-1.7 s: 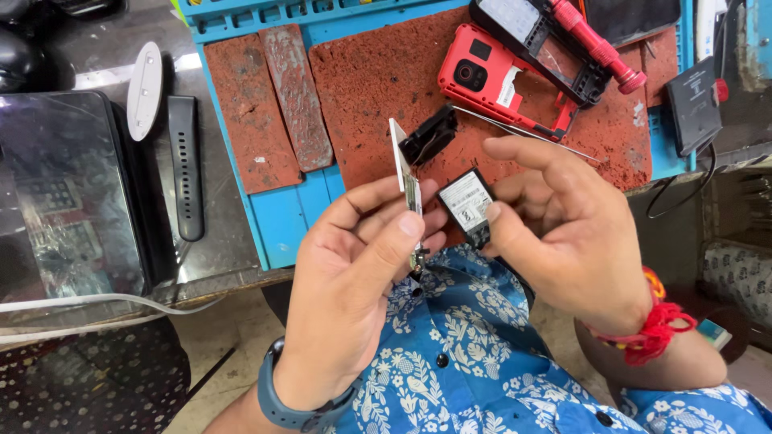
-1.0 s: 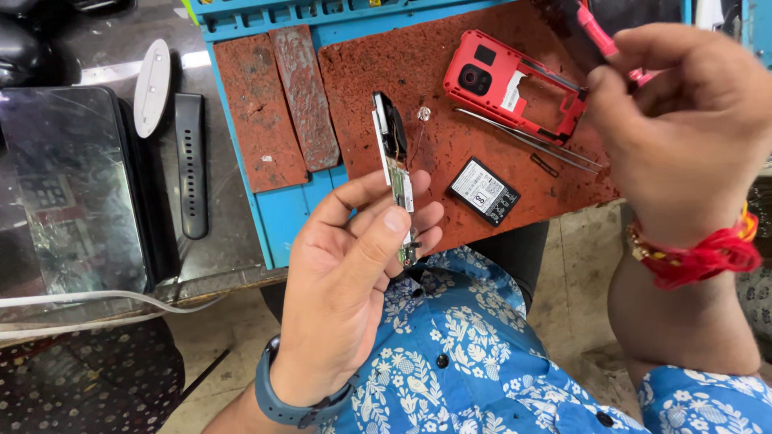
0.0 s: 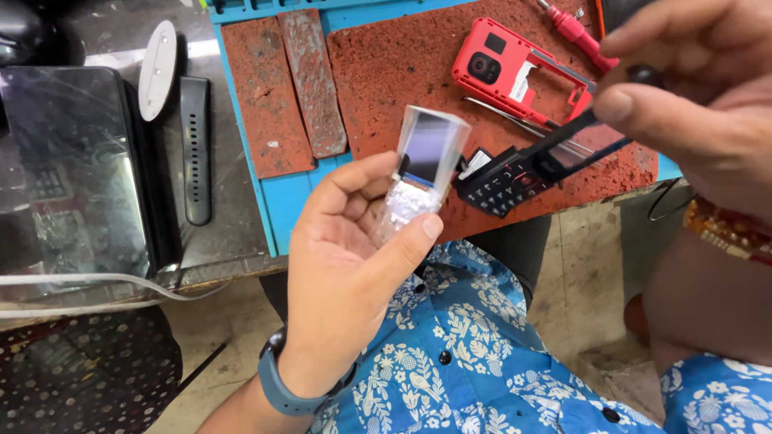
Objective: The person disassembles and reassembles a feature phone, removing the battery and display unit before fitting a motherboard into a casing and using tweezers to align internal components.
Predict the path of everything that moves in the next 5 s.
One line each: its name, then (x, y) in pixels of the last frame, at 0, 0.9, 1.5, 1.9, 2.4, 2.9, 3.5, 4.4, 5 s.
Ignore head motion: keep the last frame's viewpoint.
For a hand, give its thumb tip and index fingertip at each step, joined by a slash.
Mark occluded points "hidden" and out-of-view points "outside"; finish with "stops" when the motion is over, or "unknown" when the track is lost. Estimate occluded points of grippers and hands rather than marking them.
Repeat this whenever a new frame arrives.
phone motherboard with display and speaker: (417, 181) (417, 200) (417, 174) (430, 182) (433, 182) (428, 169) (469, 213) (448, 207) (456, 218)
black front casing with keypad: (543, 163) (461, 210) (443, 201) (427, 197) (433, 196) (423, 188) (433, 202) (442, 199) (434, 208)
left hand: (429, 224)/(395, 160) (379, 197)/(393, 158) (402, 208)/(405, 160) (398, 205)/(411, 166) (406, 210)/(412, 162) (395, 203)/(393, 146) (421, 231)/(409, 178) (425, 236)/(393, 165) (422, 241)/(395, 171)
right hand: (610, 100)/(624, 50) (467, 125)/(446, 106) (450, 146)/(446, 92) (434, 126)/(426, 86) (448, 128)/(441, 99) (474, 244)/(501, 184) (467, 258)/(496, 222) (478, 257)/(497, 227) (469, 265)/(499, 232)

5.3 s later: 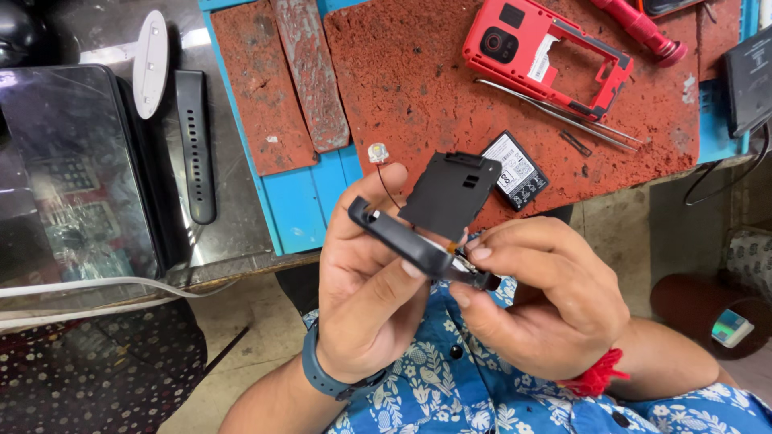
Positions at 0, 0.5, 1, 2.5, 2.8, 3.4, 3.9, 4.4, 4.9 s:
phone motherboard with display and speaker: (454, 247) (457, 216) (462, 226) (424, 271) (441, 283) (445, 278) (450, 277) (449, 281) (455, 282)
black front casing with keypad: (420, 247) (449, 206) (432, 213) (410, 268) (425, 282) (434, 277) (446, 267) (447, 269) (448, 278)
left hand: (413, 264)/(395, 176) (433, 259)/(394, 177) (426, 256)/(399, 193) (366, 273)/(424, 195) (386, 254)/(474, 222) (405, 243)/(489, 214) (467, 313)/(485, 224) (464, 320)/(482, 215) (465, 314)/(475, 203)
right hand: (458, 283)/(488, 251) (482, 263)/(500, 220) (475, 270)/(500, 225) (484, 300)/(517, 257) (495, 268)/(517, 230) (502, 270)/(499, 230) (463, 274)/(473, 225) (461, 275)/(462, 238) (481, 291)/(460, 243)

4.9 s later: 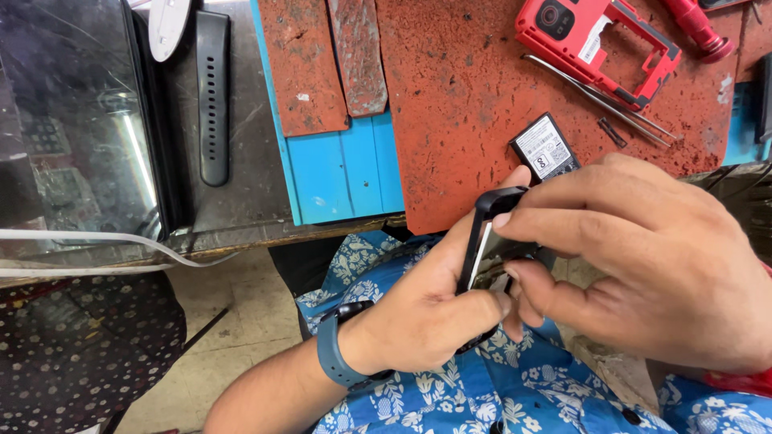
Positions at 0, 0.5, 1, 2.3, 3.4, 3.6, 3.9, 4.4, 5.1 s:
phone motherboard with display and speaker: (492, 263) (490, 265) (482, 270) (513, 249) (507, 209) (509, 211) (491, 221) (499, 216) (488, 229)
black front casing with keypad: (480, 259) (482, 263) (482, 261) (514, 235) (498, 195) (500, 197) (475, 206) (485, 202) (470, 214)
left hand: (496, 298)/(514, 184) (498, 309)/(526, 191) (499, 298)/(541, 197) (514, 269)/(519, 236) (481, 247)/(500, 189) (487, 253)/(499, 180) (477, 244)/(488, 203) (481, 245)/(491, 220) (495, 247)/(490, 210)
right hand: (521, 273)/(513, 219) (506, 268)/(515, 224) (564, 238)/(603, 185) (535, 263)/(549, 251) (543, 229)/(576, 192) (545, 239)/(568, 194) (531, 248)/(552, 211) (539, 237)/(554, 205) (526, 253)/(538, 222)

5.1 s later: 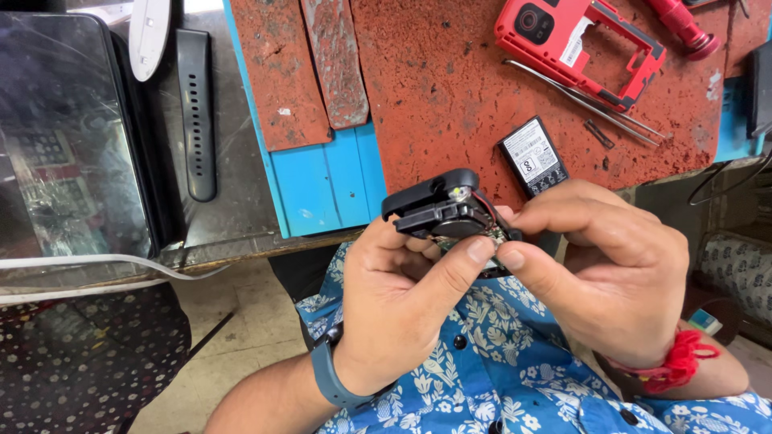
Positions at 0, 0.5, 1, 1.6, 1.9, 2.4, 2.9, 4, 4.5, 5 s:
phone motherboard with display and speaker: (470, 231) (467, 228) (494, 218) (500, 281) (499, 228) (500, 230) (478, 200) (438, 173) (437, 177) (443, 184)
black front casing with keypad: (452, 217) (448, 216) (481, 201) (482, 285) (486, 213) (482, 217) (469, 196) (432, 179) (432, 182) (440, 190)
metal tweezers: (584, 100) (584, 100) (584, 100) (584, 100) (584, 100) (584, 100) (584, 100) (569, 89) (569, 173) (569, 284)
left hand: (477, 250)/(471, 213) (472, 247)/(465, 219) (475, 275)/(482, 218) (488, 322)/(484, 221) (465, 282)/(468, 208) (470, 264)/(468, 249) (455, 267)/(458, 229) (423, 236)/(423, 184) (417, 237)/(416, 186) (422, 244)/(417, 165)
right hand: (510, 254)/(521, 222) (498, 252)/(514, 222) (526, 245)/(527, 205) (540, 265)/(540, 244) (550, 245)/(581, 225) (509, 265)/(539, 201) (510, 230)/(512, 171) (609, 139)/(635, 94) (689, 152)/(698, 120) (496, 257)/(519, 252)

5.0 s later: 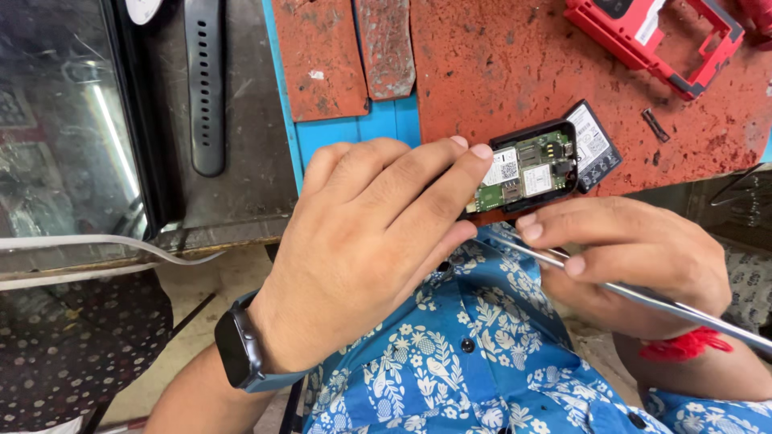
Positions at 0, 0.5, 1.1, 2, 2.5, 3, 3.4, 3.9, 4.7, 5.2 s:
metal tweezers: (627, 291) (618, 287) (621, 282) (628, 253) (631, 229) (630, 235) (637, 246) (527, 301) (512, 293) (554, 281)
left hand: (466, 238)/(480, 149) (464, 235)/(479, 165) (442, 236)/(469, 194) (454, 223)/(455, 188) (461, 223)/(451, 195) (462, 239)/(452, 214) (460, 245)/(443, 220) (459, 251)/(440, 224) (463, 247)/(455, 200) (448, 235)/(480, 190)
right hand: (535, 256)/(574, 253) (534, 262)/(566, 259) (537, 257)/(561, 248) (545, 244)/(582, 223) (549, 232)/(576, 220) (547, 234)/(569, 210) (564, 239)/(605, 228) (532, 239)/(524, 212) (533, 240)/(495, 199) (520, 203)/(535, 170)

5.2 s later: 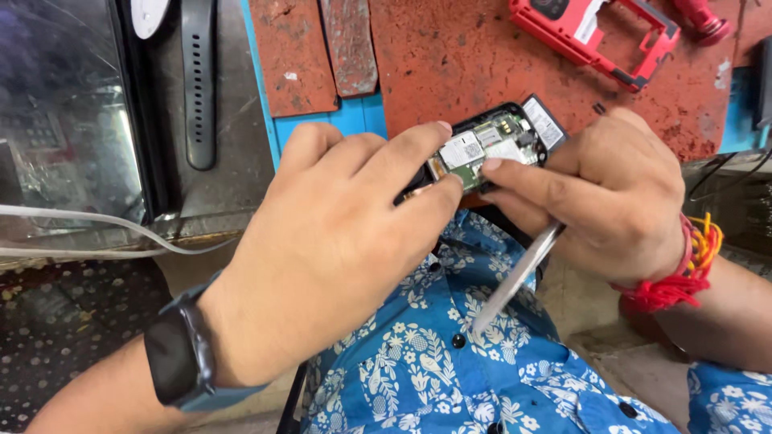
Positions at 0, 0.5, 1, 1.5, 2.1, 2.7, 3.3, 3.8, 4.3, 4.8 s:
phone motherboard with display and speaker: (464, 158) hidden hidden hidden (496, 183) (469, 165) (455, 173) (454, 169) stops
black front casing with keypad: (461, 163) (474, 183) (482, 186) (477, 190) (476, 184) (465, 171) (452, 179) (450, 175) stops
metal tweezers: (525, 268) (690, 237) (664, 231) (664, 237) (686, 263) (669, 317) (600, 226) (579, 225) (568, 283) (572, 269)
left hand: (420, 224)/(446, 182) (476, 221)/(500, 189) (483, 224)/(498, 191) (478, 227)/(495, 190) (457, 212)/(496, 170) (441, 226)/(448, 166) (433, 227)/(431, 169) (431, 221)/(432, 155) (414, 209)/(431, 146) (424, 210)/(430, 163)
right hand: (495, 200)/(503, 167) (529, 202)/(530, 169) (529, 215)/(519, 185) (528, 210)/(517, 180) (528, 212)/(523, 171) (579, 248)/(549, 189) (527, 229)/(559, 188) (499, 223)/(536, 191) (476, 232)/(494, 223) (487, 218)/(504, 210)

